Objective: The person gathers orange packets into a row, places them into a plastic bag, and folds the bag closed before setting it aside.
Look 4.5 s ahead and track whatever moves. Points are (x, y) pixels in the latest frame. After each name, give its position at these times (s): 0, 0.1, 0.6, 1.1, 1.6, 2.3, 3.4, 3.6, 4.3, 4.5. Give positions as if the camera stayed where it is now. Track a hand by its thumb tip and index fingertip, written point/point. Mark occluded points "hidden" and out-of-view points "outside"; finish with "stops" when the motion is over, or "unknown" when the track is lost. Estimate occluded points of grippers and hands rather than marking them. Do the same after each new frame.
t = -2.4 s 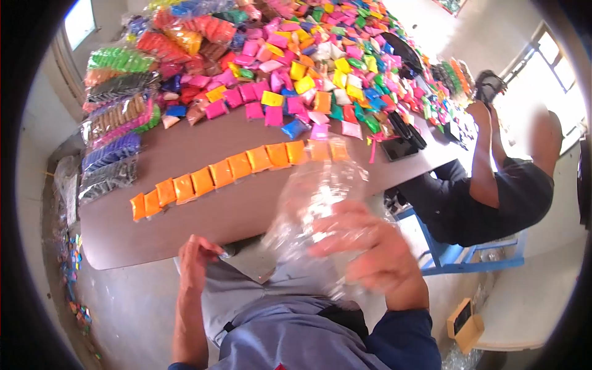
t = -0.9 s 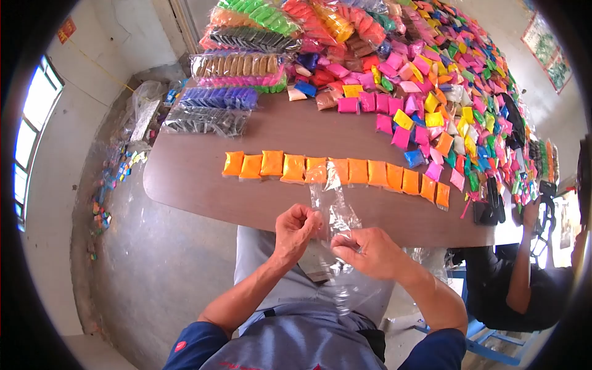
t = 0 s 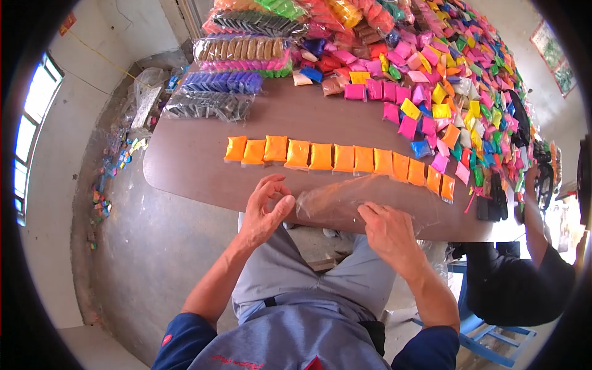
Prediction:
clear plastic bag: (363, 203) (366, 201) (359, 203) (357, 213) (353, 210) (345, 210) (356, 201) stops
orange packet: (448, 189) (448, 189) (448, 189) (448, 189) (448, 189) (448, 189) (447, 191) (449, 184) (433, 171) (437, 175)
left hand: (290, 199)/(287, 195) (300, 207)/(292, 196) (300, 192)/(299, 190) (297, 196)/(298, 196) (310, 194)/(304, 186) (292, 185)/(289, 189) (294, 187)/(289, 195) stops
right hand: (370, 219)/(368, 217) (371, 215)/(370, 215) (334, 236)/(327, 202) (359, 234)/(356, 211) (358, 229)/(351, 222) (376, 283)/(373, 258) (445, 198)/(451, 184) (451, 190)/(455, 178) (433, 184)/(436, 166) (436, 184)/(442, 168)

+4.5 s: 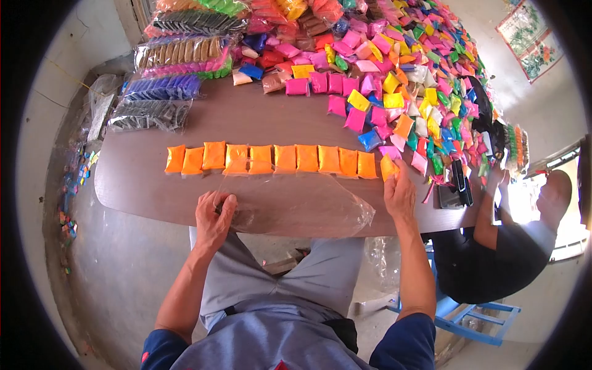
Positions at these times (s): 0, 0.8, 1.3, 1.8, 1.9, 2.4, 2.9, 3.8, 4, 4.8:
orange packet: (390, 167) (401, 187) (397, 183) (298, 245) (285, 207) (254, 213) (249, 216) stops
orange packet: (387, 169) (398, 189) (394, 186) (285, 249) (274, 212) (245, 214) (240, 216) (237, 216) stops
left hand: (231, 197)/(230, 204) (233, 198)/(232, 204) (232, 201)/(230, 204) (236, 198)/(233, 202) (236, 199)/(234, 205) (235, 194)/(234, 206) (234, 195)/(236, 201) (238, 202)/(237, 197) (239, 204)/(237, 197) (245, 208)/(239, 198)
right hand: (389, 177)/(396, 161) (410, 182)/(410, 178) (395, 185)/(406, 174) (292, 259)/(296, 225) (277, 215)/(287, 190) (247, 220)/(257, 203) (246, 243)/(252, 216) (244, 238)/(247, 202) (243, 233)/(246, 198) (394, 192)/(398, 180)

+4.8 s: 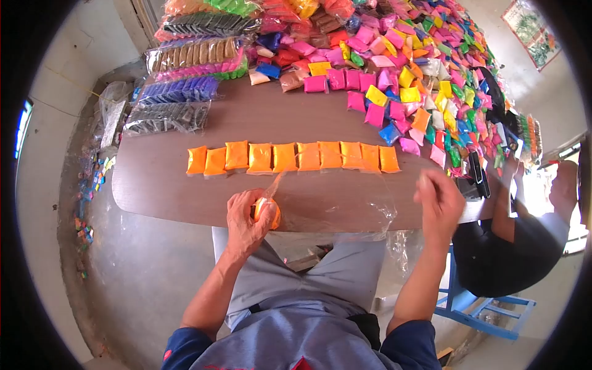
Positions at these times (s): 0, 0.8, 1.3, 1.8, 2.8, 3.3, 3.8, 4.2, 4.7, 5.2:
orange packet: (388, 160) (372, 153) (372, 152) (431, 217) (291, 212) (290, 213) (290, 217) stops
orange packet: (370, 158) (370, 158) (369, 155) (423, 222) (279, 213) (280, 214) stops
orange packet: (351, 155) (351, 155) (351, 155) (351, 155) (351, 155) (351, 155) (351, 155) (351, 155) (355, 156) (334, 155)
right hand: (418, 185)/(421, 174) (377, 164)/(379, 144) (375, 167)/(374, 140) (433, 233)/(434, 201) (275, 229)/(295, 215) (280, 232)/(293, 214) (287, 232)/(295, 210) (401, 161)/(403, 150) (354, 167)/(349, 144) (335, 169)/(328, 142)

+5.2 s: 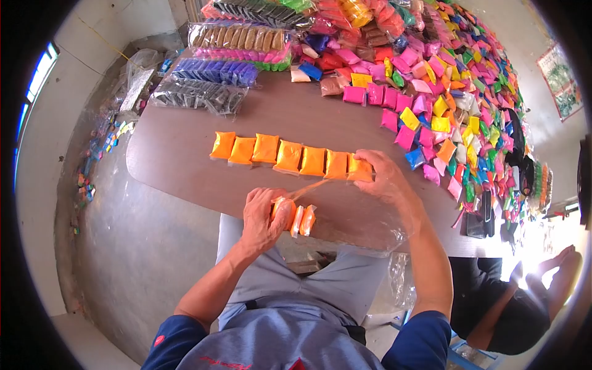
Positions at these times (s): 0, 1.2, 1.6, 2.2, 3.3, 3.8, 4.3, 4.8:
orange packet: (288, 214) (290, 214) (286, 213) (289, 201) (287, 208) stops
orange packet: (278, 210) (280, 209) (276, 209) (280, 197) (277, 203) stops
orange packet: (297, 220) (297, 220) (297, 220) (301, 208) (296, 217) stops
orange packet: (363, 169) (445, 253) (323, 223) (323, 210) (322, 225) stops
orange packet: (356, 169) (437, 255) (318, 223) (316, 210) (313, 222) stops
left hand: (285, 206)/(285, 198) (287, 205)/(285, 197) (288, 206)/(285, 198) (283, 188)/(285, 190) (280, 197)/(282, 193) stops
right hand: (360, 183)/(359, 155) (437, 262)/(453, 230) (311, 232)/(331, 198) (313, 229)/(316, 193) (314, 246)/(324, 197) (429, 182)/(424, 173) (343, 179)/(337, 151) (335, 164)/(330, 147)

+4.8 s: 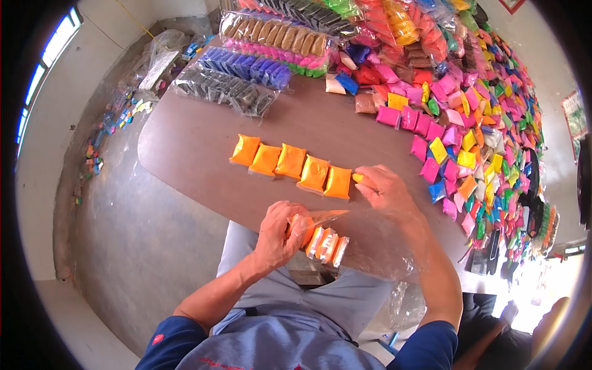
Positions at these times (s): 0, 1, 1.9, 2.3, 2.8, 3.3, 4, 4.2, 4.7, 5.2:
clear plastic bag: (353, 242) (364, 240) (358, 240) (356, 244) (345, 250) (342, 248) (343, 249) (349, 250) (358, 244) (356, 249)
orange packet: (363, 179) (463, 275) (358, 259) (363, 262) (363, 262) (363, 262) (363, 262) (363, 262) (363, 262) (372, 256)
orange packet: (338, 182) (456, 276) (350, 255) (354, 258) (354, 258) (354, 258) (354, 258) (354, 258) (354, 258) (358, 256)
orange packet: (314, 174) (314, 174) (314, 174) (314, 174) (313, 174) (317, 166) (296, 156) (310, 145) (409, 259) (389, 252)
orange packet: (290, 162) (290, 162) (290, 162) (290, 162) (290, 162) (290, 162) (287, 160) (302, 149) (397, 260) (382, 252)
right hand: (361, 190)/(359, 170) (449, 285)/(468, 252) (345, 273)/(363, 241) (369, 262)/(382, 241) (316, 187)/(322, 163) (316, 180)/(318, 155) (294, 170)/(291, 141) (307, 161)/(307, 132) (396, 273)/(405, 244) (379, 259)/(390, 241)

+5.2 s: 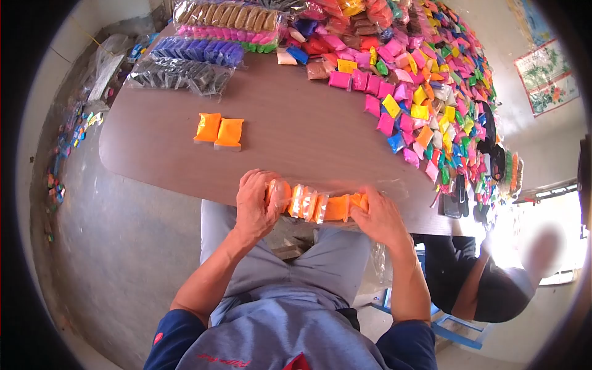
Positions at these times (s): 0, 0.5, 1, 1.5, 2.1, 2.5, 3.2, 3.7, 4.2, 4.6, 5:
clear plastic bag: (333, 202) (332, 202) (334, 199) (330, 196) (332, 161) stops
orange packet: (284, 196) (284, 196) (284, 196) (285, 184) (289, 161) stops
orange packet: (274, 193) (273, 193) (274, 193) (275, 181) (278, 158) stops
orange packet: (305, 203) (304, 204) (304, 206) (304, 196) (308, 167) stops
orange packet: (296, 201) (294, 201) (295, 201) (296, 191) (301, 163) stops
orange packet: (322, 208) (320, 213) (319, 215) (317, 207) (324, 173) (324, 174) (327, 174) (332, 177) (333, 177) (325, 175) (325, 176)
orange packet: (313, 206) (311, 208) (311, 210) (310, 201) (315, 170) (315, 170) (319, 170) (323, 172) (323, 172) (317, 170) (317, 171)
orange packet: (350, 205) (343, 209) (340, 217) (337, 212) (343, 175) (342, 175) (343, 176) (351, 177) (353, 178) (339, 175) (339, 175)
orange packet: (337, 208) (332, 214) (330, 217) (328, 211) (333, 175) (332, 176) (335, 175) (342, 178) (342, 178) (332, 175) (332, 176)
orange packet: (364, 203) (370, 203) (362, 214) (356, 209) (357, 184) (356, 193) (359, 185) (370, 186) (371, 186) (353, 186) (353, 184)
orange packet: (357, 203) (360, 202) (353, 213) (347, 208) (349, 180) (348, 183) (352, 181) (360, 183) (362, 183) (346, 180) (346, 180)
left hand: (278, 186)/(278, 180) (278, 186)/(277, 180) (277, 187)/(277, 179) (276, 170)/(277, 172) (281, 144)/(279, 158) (280, 147)/(278, 158) (282, 152)/(278, 150) stops
right hand: (356, 208)/(363, 191) (365, 201)/(355, 192) (357, 212)/(348, 200) (347, 203)/(337, 200) (350, 161)/(346, 165) (351, 168)/(352, 172) (360, 164)/(362, 168) (374, 167)/(374, 167) (377, 180)/(376, 167) (357, 184)/(358, 170) (361, 177)/(361, 168)

